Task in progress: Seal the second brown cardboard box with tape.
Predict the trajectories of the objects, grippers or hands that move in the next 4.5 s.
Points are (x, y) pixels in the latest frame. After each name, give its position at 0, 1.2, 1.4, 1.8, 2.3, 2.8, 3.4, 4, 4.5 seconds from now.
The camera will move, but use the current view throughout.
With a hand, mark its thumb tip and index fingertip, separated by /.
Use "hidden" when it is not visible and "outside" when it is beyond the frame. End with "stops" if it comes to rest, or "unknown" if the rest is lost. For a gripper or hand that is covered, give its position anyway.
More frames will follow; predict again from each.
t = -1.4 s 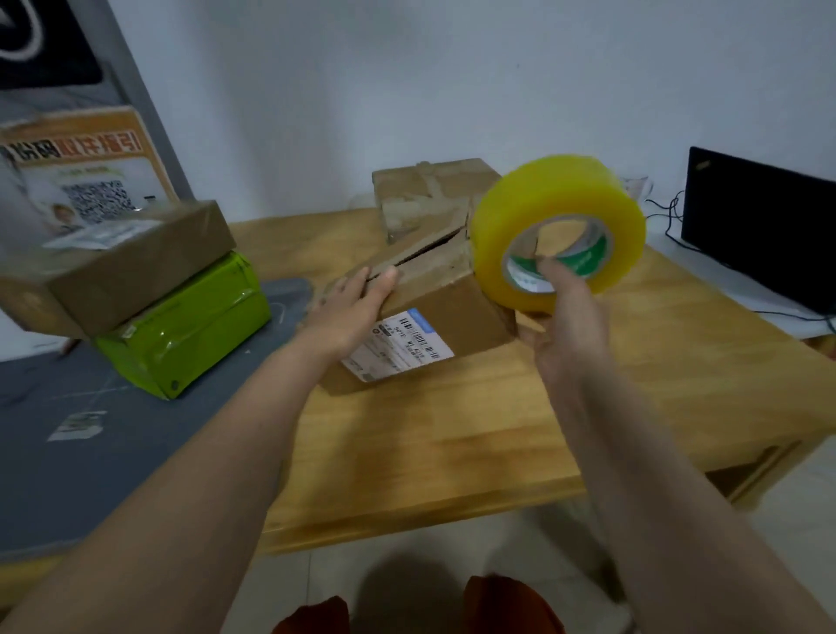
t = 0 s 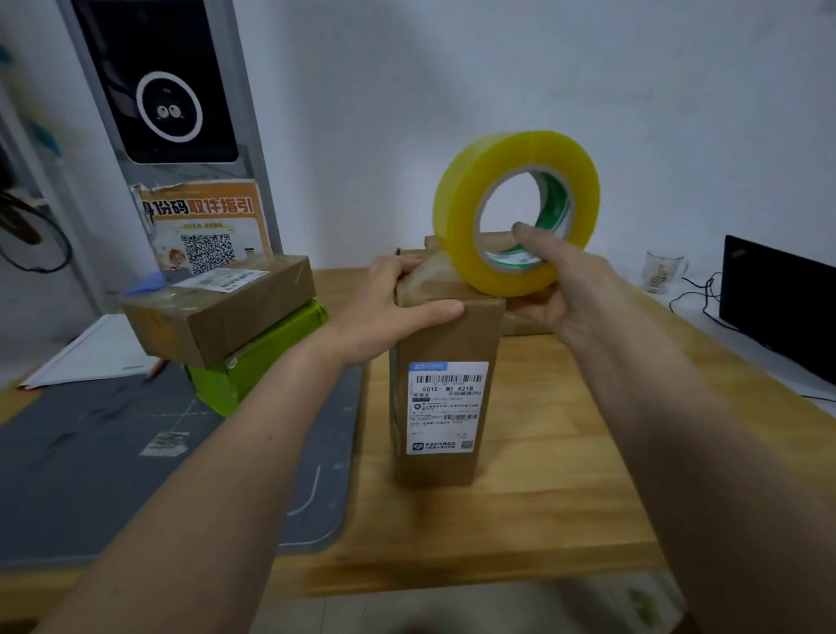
brown cardboard box with shipping label and Sanrio logo: (444, 366) (444, 371) (440, 370) (433, 371) (422, 369) (488, 400) (524, 430) (501, 436) (499, 438)
yellow packing tape roll: (517, 213) (569, 260) (562, 277) (554, 284) (539, 302) (482, 276) (428, 379) (499, 363) (508, 366)
left hand: (463, 309)/(428, 268) (473, 330)/(431, 258) (485, 324)/(429, 262) (426, 274)/(423, 245) (386, 280)/(381, 231) (400, 377)/(409, 354) (479, 481)/(435, 404) (469, 481)/(442, 397) (465, 482)/(442, 402)
right hand: (505, 238)/(514, 243) (562, 269)/(561, 264) (548, 295)/(548, 280) (537, 307)/(544, 290) (490, 323)/(471, 333) (484, 290)/(490, 288) (440, 363)/(444, 379) (502, 354)/(505, 343) (509, 366)/(514, 345)

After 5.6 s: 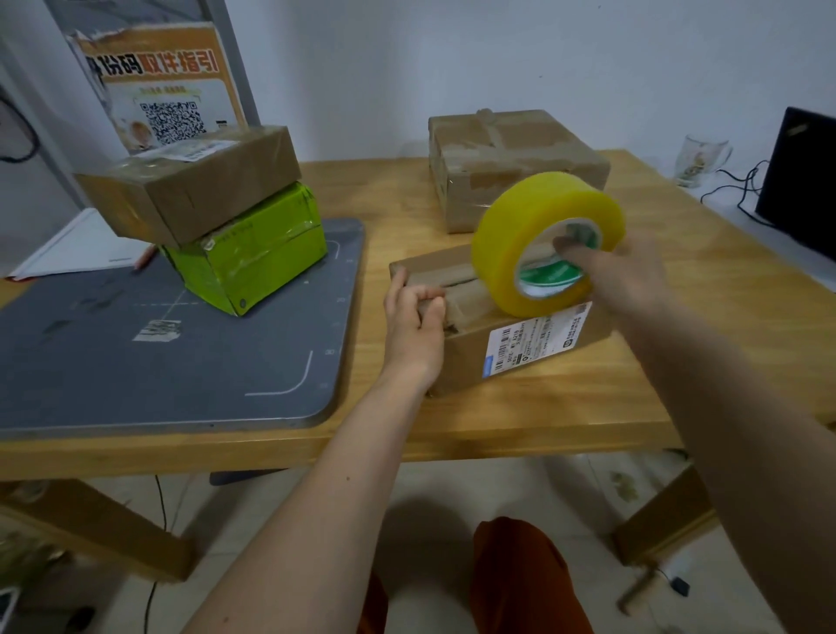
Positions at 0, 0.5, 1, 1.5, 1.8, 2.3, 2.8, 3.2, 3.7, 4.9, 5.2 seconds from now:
brown cardboard box with shipping label and Sanrio logo: (503, 320) (504, 312) (501, 313) (500, 309) (479, 315) (488, 302) (489, 299) (488, 296) (489, 295) (448, 289) (436, 284)
yellow packing tape roll: (547, 244) (565, 241) (555, 243) (531, 238) (508, 240) (568, 234) (636, 234) (678, 263) (662, 297) (615, 292) (609, 272)
left hand: (441, 296)/(452, 296) (495, 338)/(437, 276) (487, 355)/(439, 283) (474, 318)/(442, 247) (477, 332)/(433, 244) (503, 337)/(457, 233) (511, 336)/(475, 233) (512, 336)/(477, 237) (512, 336)/(479, 242) (478, 253)/(424, 229) (432, 247)/(386, 227)
right hand: (552, 238)/(559, 236) (568, 252)/(573, 249) (556, 251)/(561, 249) (542, 238)/(550, 246) (526, 236)/(539, 259) (561, 248)/(577, 256) (643, 222)/(647, 224) (681, 257)/(686, 252) (666, 290)/(667, 285) (630, 291)/(639, 293) (614, 295)/(620, 290)

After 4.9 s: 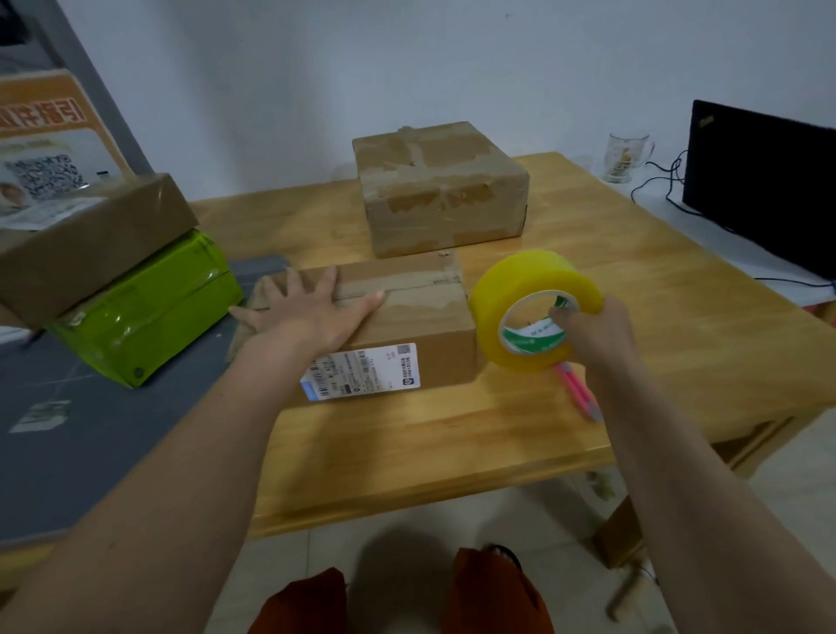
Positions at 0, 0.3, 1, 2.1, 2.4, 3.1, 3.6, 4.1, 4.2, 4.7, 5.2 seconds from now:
brown cardboard box with shipping label and Sanrio logo: (363, 329) (350, 325) (326, 314) (226, 332) (246, 340) (286, 319) (247, 324) (329, 306) (333, 308) (217, 273) (320, 283)
yellow packing tape roll: (537, 311) (526, 293) (488, 204) (403, 72) (377, 69) (403, 61) (437, 98) (498, 105) (497, 103) (400, 30) (346, 381)
left hand: (385, 291)/(334, 267) (337, 288)/(292, 269) (421, 307)/(380, 175) (375, 233)/(273, 162) (309, 237)/(258, 183) (349, 300)/(235, 207) (305, 275)/(262, 170) (318, 361)/(289, 245) (329, 354)/(274, 231) (346, 368)/(135, 255) (308, 386)/(293, 286)
right hand: (550, 310)/(562, 309) (534, 317)/(540, 310) (464, 240)/(476, 246) (408, 83)/(414, 88) (406, 60)/(420, 70) (396, 118)/(406, 130) (422, 136)/(418, 137) (459, 156)/(418, 170) (461, 150)/(419, 166) (366, 106)/(346, 133) (337, 338)/(324, 327)

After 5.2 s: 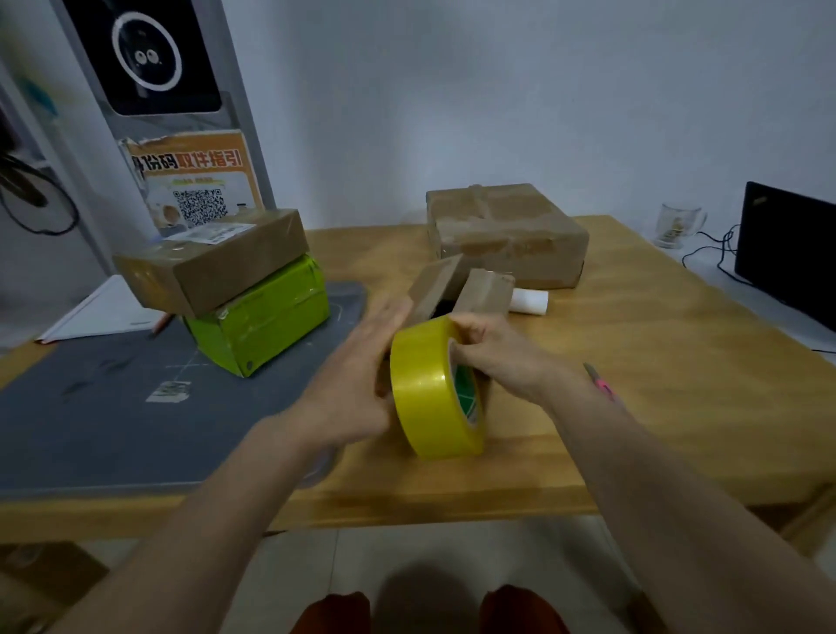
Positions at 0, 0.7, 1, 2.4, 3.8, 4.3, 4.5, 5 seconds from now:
brown cardboard box with shipping label and Sanrio logo: (455, 301) (505, 392) (517, 375) (517, 375) (517, 375) (488, 334) (478, 332) (474, 334)
yellow packing tape roll: (436, 388) (503, 318) (497, 307) (519, 288) (476, 276) (431, 262) (411, 270) (423, 231)
pink utility knife: (604, 388) hidden hidden (609, 395) (598, 373) (621, 417) stops
left hand: (406, 388)/(405, 305) (513, 403)/(477, 316) (523, 383)/(499, 300) (540, 340)/(525, 293) (511, 296)/(496, 268) (471, 280)/(450, 255) (448, 288)/(428, 261) (465, 249)/(437, 227)
right hand: (434, 351)/(422, 341) (490, 293)/(493, 264) (499, 278)/(499, 252) (615, 401)/(618, 411) (611, 387)/(600, 359) (498, 343)/(496, 319) (507, 326)/(495, 324) (485, 294)/(486, 315)

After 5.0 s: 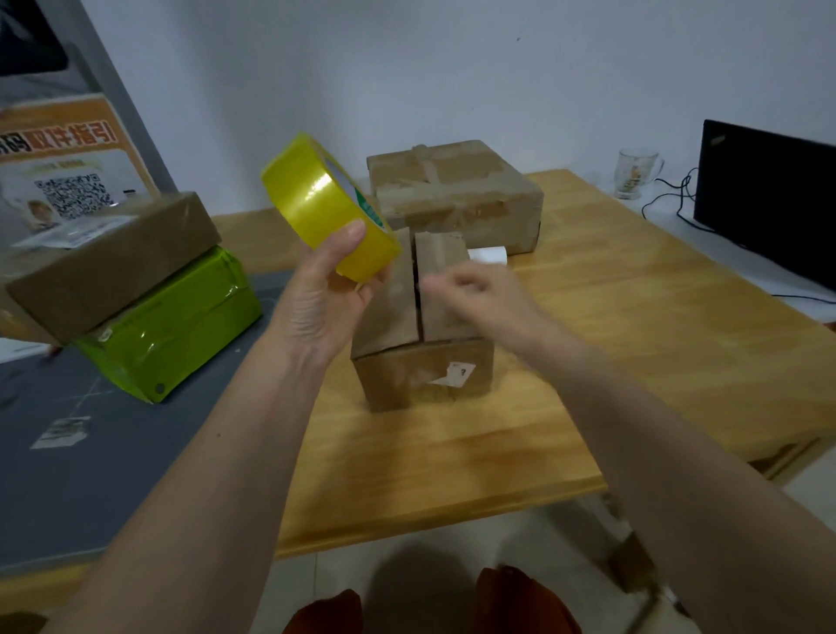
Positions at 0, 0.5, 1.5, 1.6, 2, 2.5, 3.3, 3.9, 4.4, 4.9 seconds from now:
brown cardboard box with shipping label and Sanrio logo: (422, 320) (422, 320) (425, 319) (418, 318) (429, 319) (405, 350) (435, 344) (414, 375) (406, 382) (406, 382)
yellow packing tape roll: (330, 208) (386, 177) (278, 257) (279, 251) (324, 233) (306, 239) (321, 254) (278, 255) (315, 221) (375, 280)
small white cylindrical bottle: (487, 258) (477, 258) (396, 247) hidden hidden hidden hidden hidden hidden hidden
left hand: (377, 228)/(357, 200) (416, 202)/(392, 176) (325, 249)/(258, 254) (327, 246)/(257, 250) (373, 239)/(306, 226) (372, 276)/(274, 226) (388, 277)/(293, 248) (328, 284)/(260, 238) (278, 293)/(356, 236) (329, 401)/(338, 400)
right hand: (421, 279)/(430, 300) (485, 277)/(487, 240) (393, 257)/(390, 259) (397, 243)/(396, 226) (403, 296)/(440, 251) (395, 322)/(413, 275) (401, 358)/(492, 307) (476, 331)/(481, 279) (355, 261)/(375, 238) (360, 300)/(368, 269)

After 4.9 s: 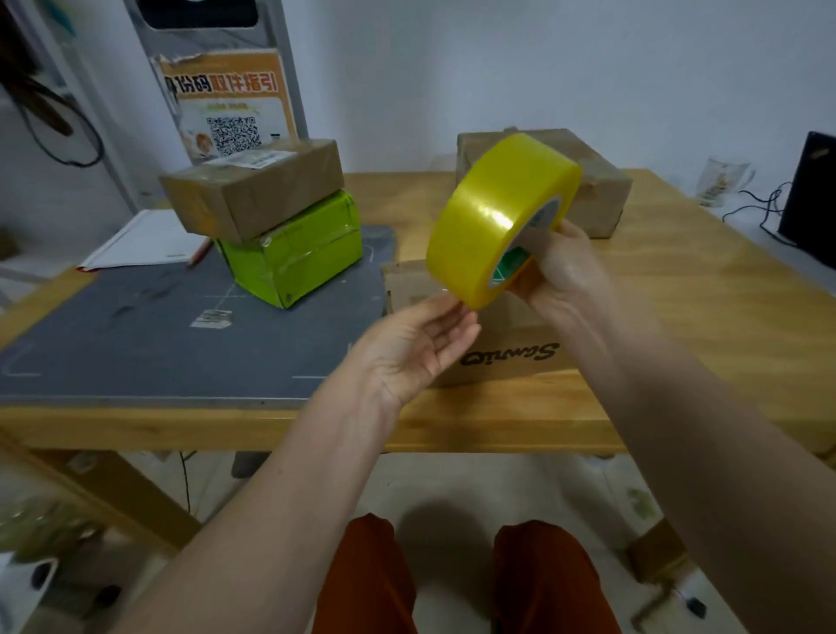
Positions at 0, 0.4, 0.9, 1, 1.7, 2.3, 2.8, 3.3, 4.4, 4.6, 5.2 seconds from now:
brown cardboard box with shipping label and Sanrio logo: (486, 327) (486, 327) (486, 327) (486, 327) (486, 327) (495, 318) (493, 320) (497, 322) (498, 316) stops
yellow packing tape roll: (504, 220) (507, 230) (491, 221) (478, 227) (457, 235) (453, 237) (517, 230) (527, 230) (579, 223) (634, 222) (659, 283)
left hand: (463, 303)/(469, 304) (453, 305)/(456, 306) (384, 265)/(380, 277) (374, 265)/(377, 283) (372, 288)/(375, 308) (456, 307)/(424, 245) (464, 338)/(402, 255) (498, 342)/(433, 251) (547, 338)/(481, 250) (548, 337)/(483, 247) (550, 336)/(492, 251)
right hand: (491, 233)/(497, 211) (487, 248)/(498, 225) (497, 215)/(514, 207) (486, 223)/(498, 214) (469, 227)/(482, 217) (461, 243)/(477, 232) (523, 223)/(529, 216) (536, 231)/(541, 225) (591, 223)/(598, 224) (638, 210)/(650, 202) (673, 264)/(680, 263)

